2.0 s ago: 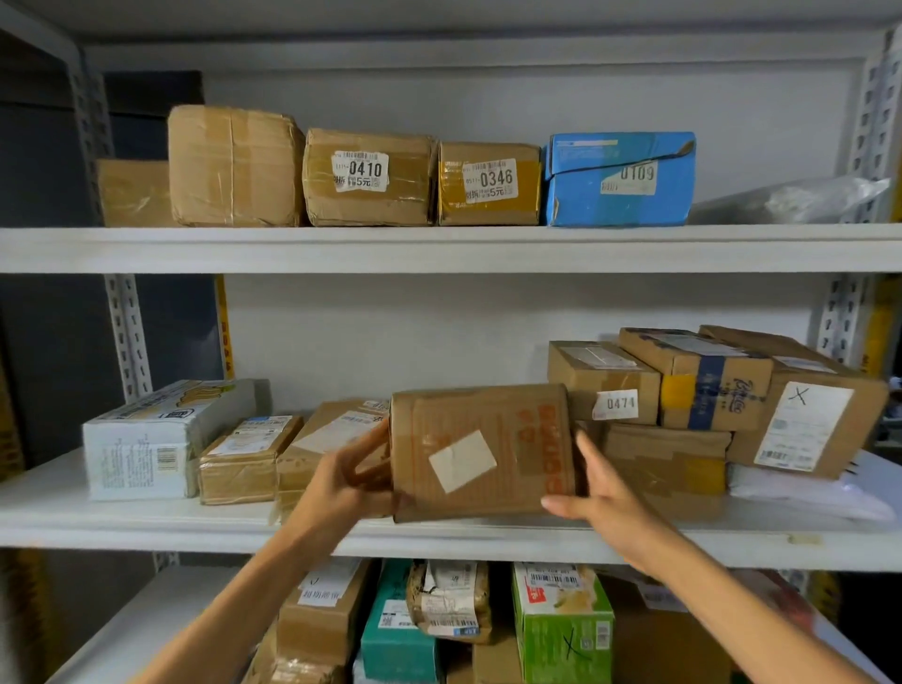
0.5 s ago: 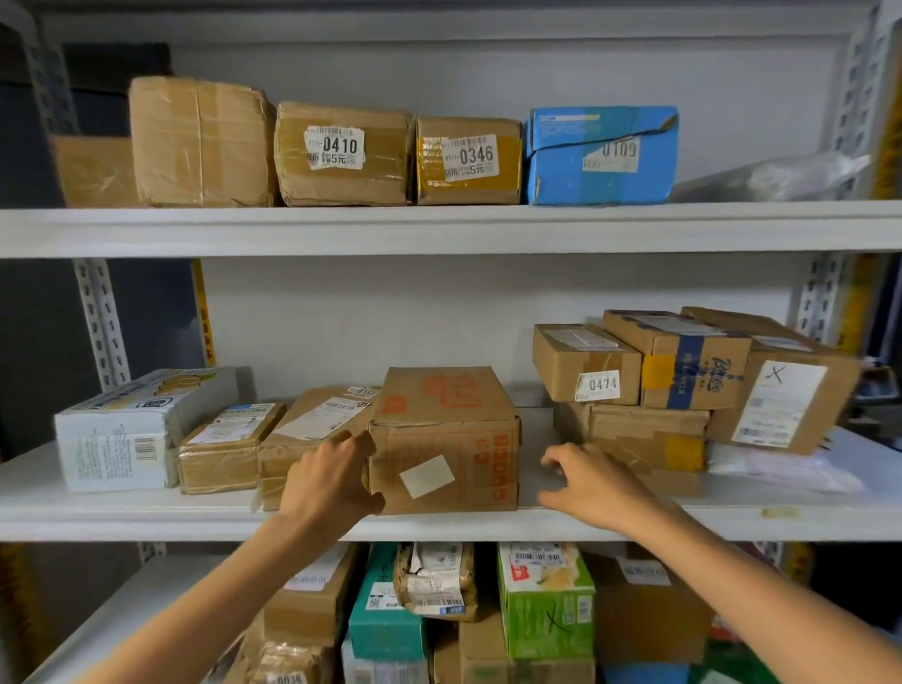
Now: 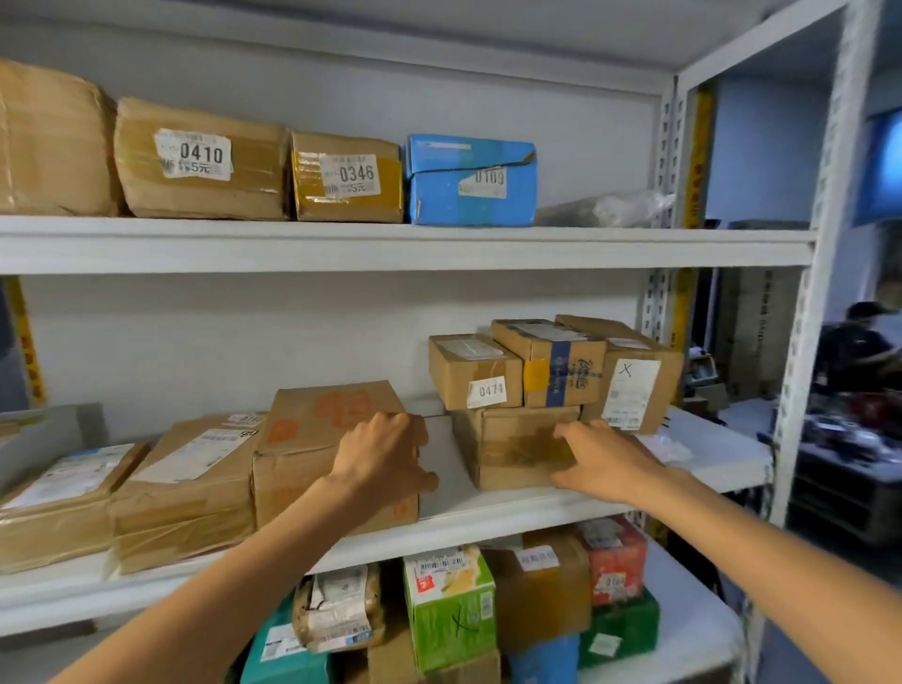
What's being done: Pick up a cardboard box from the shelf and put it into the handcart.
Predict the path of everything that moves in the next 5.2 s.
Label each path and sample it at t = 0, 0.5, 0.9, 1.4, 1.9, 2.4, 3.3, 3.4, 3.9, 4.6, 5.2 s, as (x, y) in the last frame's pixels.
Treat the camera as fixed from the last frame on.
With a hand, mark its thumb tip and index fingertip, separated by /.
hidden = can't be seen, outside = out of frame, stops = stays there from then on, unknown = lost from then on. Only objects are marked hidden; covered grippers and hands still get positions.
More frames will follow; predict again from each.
small cardboard box labelled 0474: (475, 371) (475, 371) (477, 368) (480, 366) (458, 360) (507, 422) outside outside hidden hidden hidden
left hand: (429, 473)/(425, 436) (457, 416)/(431, 369) (493, 388)/(453, 362) (471, 375)/(457, 363) (460, 409)/(425, 366) (496, 494)/(473, 439) outside outside unknown
right hand: (547, 474)/(549, 438) (527, 417)/(522, 375) (525, 387)/(516, 347) (517, 386)/(526, 379) (494, 405)/(505, 370) (539, 486)/(562, 430) outside outside unknown

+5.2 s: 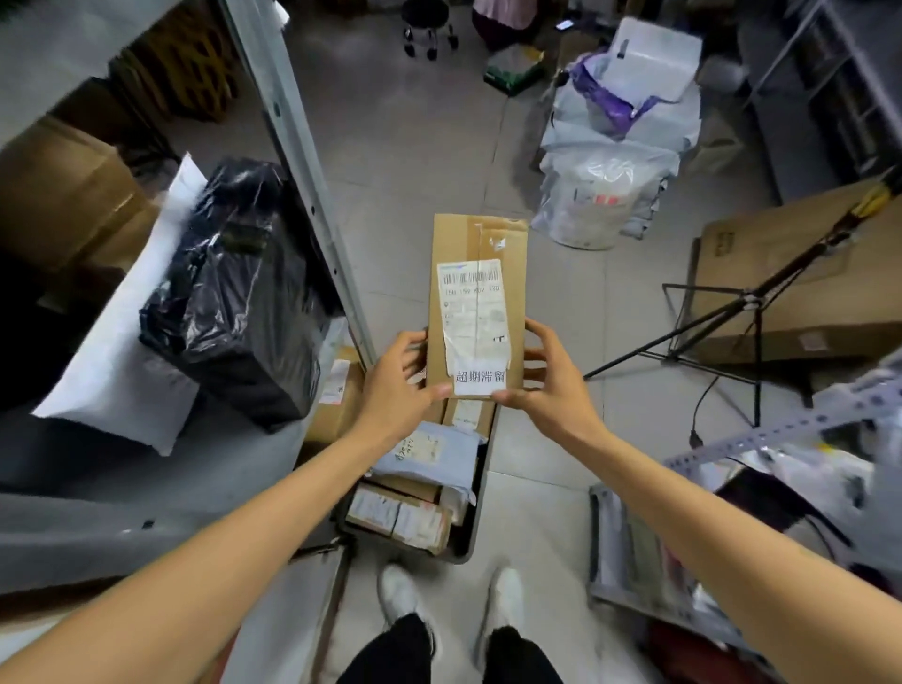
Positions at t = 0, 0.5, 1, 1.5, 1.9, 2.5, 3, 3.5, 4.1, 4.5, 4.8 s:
small cardboard box labelled 0474: (478, 306) (413, 366) (410, 492) (390, 509) (383, 509) (381, 503) (391, 513) (391, 513) (391, 513) (391, 513) hidden
left hand: (454, 387)/(434, 339) (428, 437)/(392, 405) (453, 530)/(414, 527) (425, 537)/(397, 535) (419, 529)/(400, 528) (417, 532)/(392, 524) (403, 493)/(386, 474) (418, 304)/(409, 255) (374, 321)/(350, 247) unknown
right hand: (494, 396)/(517, 323) (459, 424)/(448, 362) (463, 511)/(437, 476) (434, 517)/(413, 492) (424, 504)/(402, 490) (421, 503)/(408, 490) (424, 470)/(409, 444) (495, 280)/(459, 220) (478, 263)/(429, 187) unknown

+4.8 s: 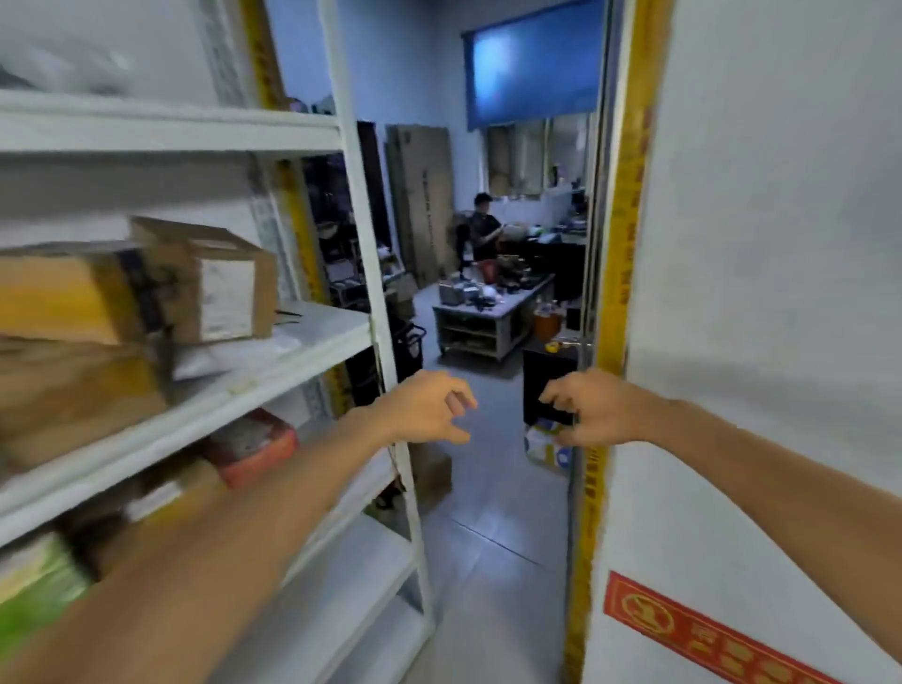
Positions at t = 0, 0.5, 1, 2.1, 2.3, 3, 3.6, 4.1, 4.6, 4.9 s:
blue checkered cardboard box: (77, 293) (77, 293) (77, 293) (89, 277) (73, 276) (47, 279) (25, 300) (174, 347) (613, 428) outside
left hand: (470, 440)/(473, 411) (185, 498)/(184, 471) (146, 485)/(128, 457) (104, 324)/(45, 285) (87, 307)/(21, 288) (47, 355)/outside (35, 414)/outside (184, 459)/(149, 383) (562, 540)/(549, 456) outside/(856, 572)
right hand: (553, 443)/(547, 406) (292, 470)/(283, 440) (280, 443)/(267, 413) (144, 287)/(156, 257) (87, 258)/(142, 262) (125, 345)/(109, 264) (114, 401)/(116, 283) (250, 456)/(253, 325) (631, 557)/(685, 431) outside

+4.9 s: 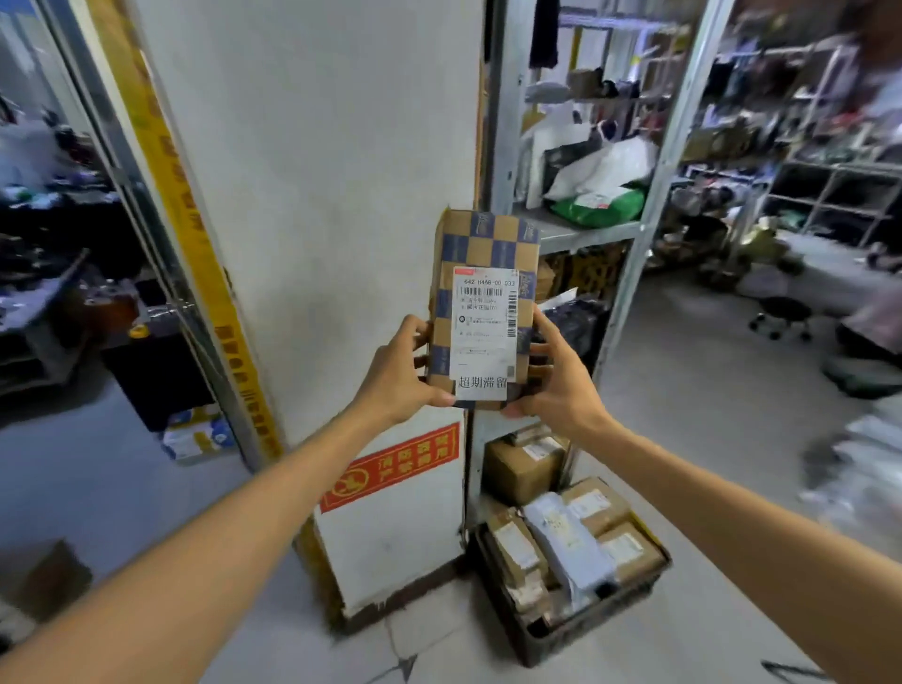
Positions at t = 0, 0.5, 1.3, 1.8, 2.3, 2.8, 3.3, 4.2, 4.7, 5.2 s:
blue checkered cardboard box: (483, 307) (682, 341) (708, 337) (659, 412) (613, 472) (602, 484) (603, 485) (605, 475) stops
left hand: (456, 396)/(435, 339) (638, 409)/(628, 362) (665, 375)/(674, 344) (625, 435)/(634, 416) (588, 486)/(590, 472) (573, 493)/(577, 481) (578, 493)/(585, 479) (700, 361)/(713, 358) (701, 304)/(712, 298) (540, 272)/(546, 262)
right hand: (505, 415)/(525, 306) (685, 434)/(728, 348) (692, 388)/(741, 350) (652, 450)/(679, 428) (605, 496)/(628, 487) (581, 502)/(609, 504) (590, 504)/(611, 508) (745, 378)/(768, 368) (756, 316)/(771, 297) (595, 280)/(582, 257)

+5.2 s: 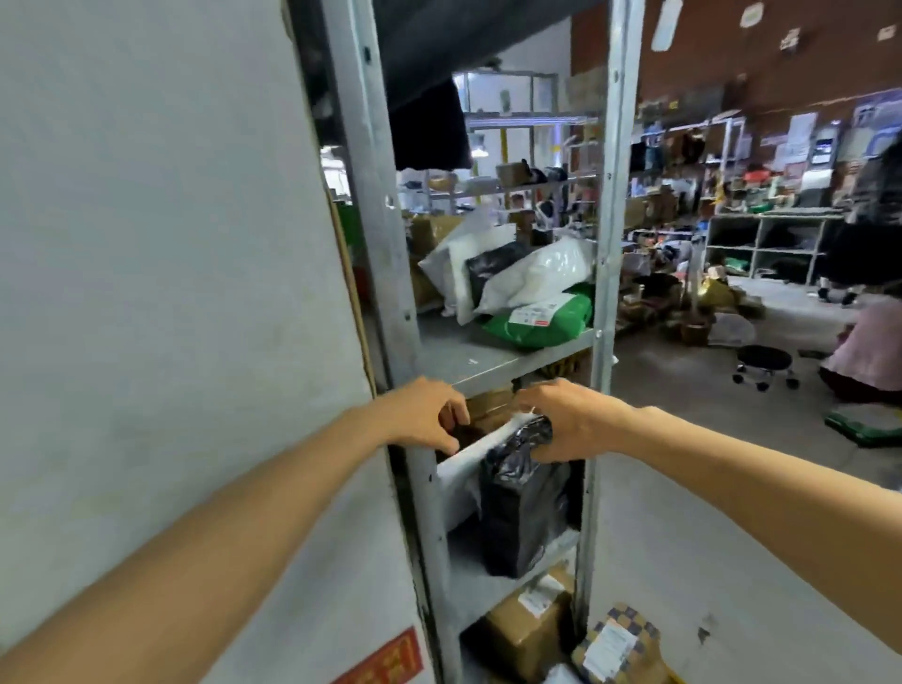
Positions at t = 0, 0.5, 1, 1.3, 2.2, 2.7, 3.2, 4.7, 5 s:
left hand: (456, 449)/(465, 427) outside unknown
right hand: (536, 452)/(513, 414) outside unknown

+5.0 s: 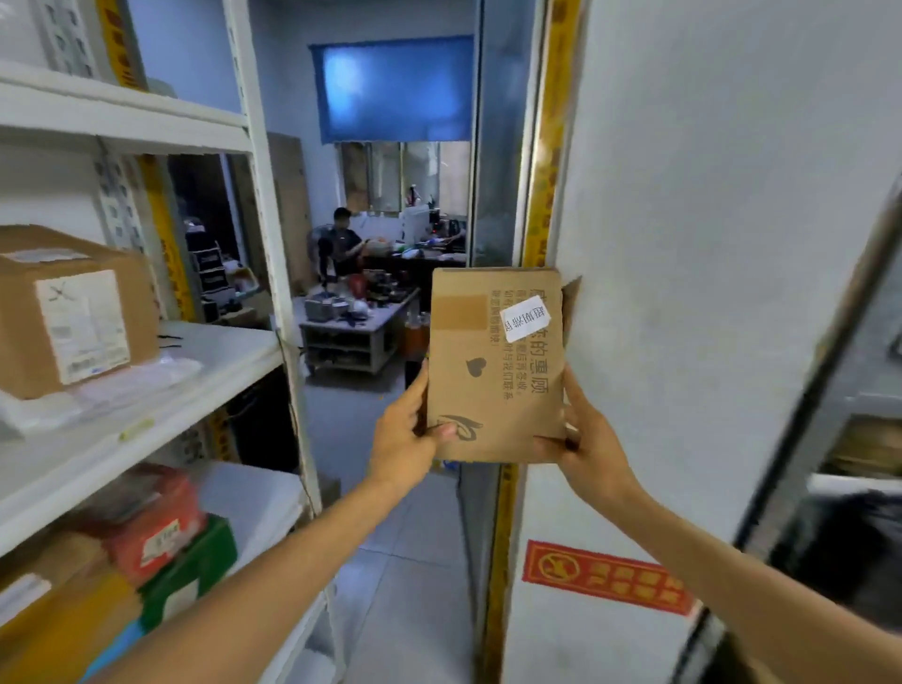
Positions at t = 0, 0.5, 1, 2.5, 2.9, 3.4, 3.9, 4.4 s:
cardboard box with heart print: (498, 364) (791, 503) outside outside outside outside outside outside
left hand: (448, 438)/(429, 362) (714, 545)/(701, 456) outside outside outside outside outside outside
right hand: (543, 446)/(562, 358) (849, 639)/outside outside outside outside outside outside outside

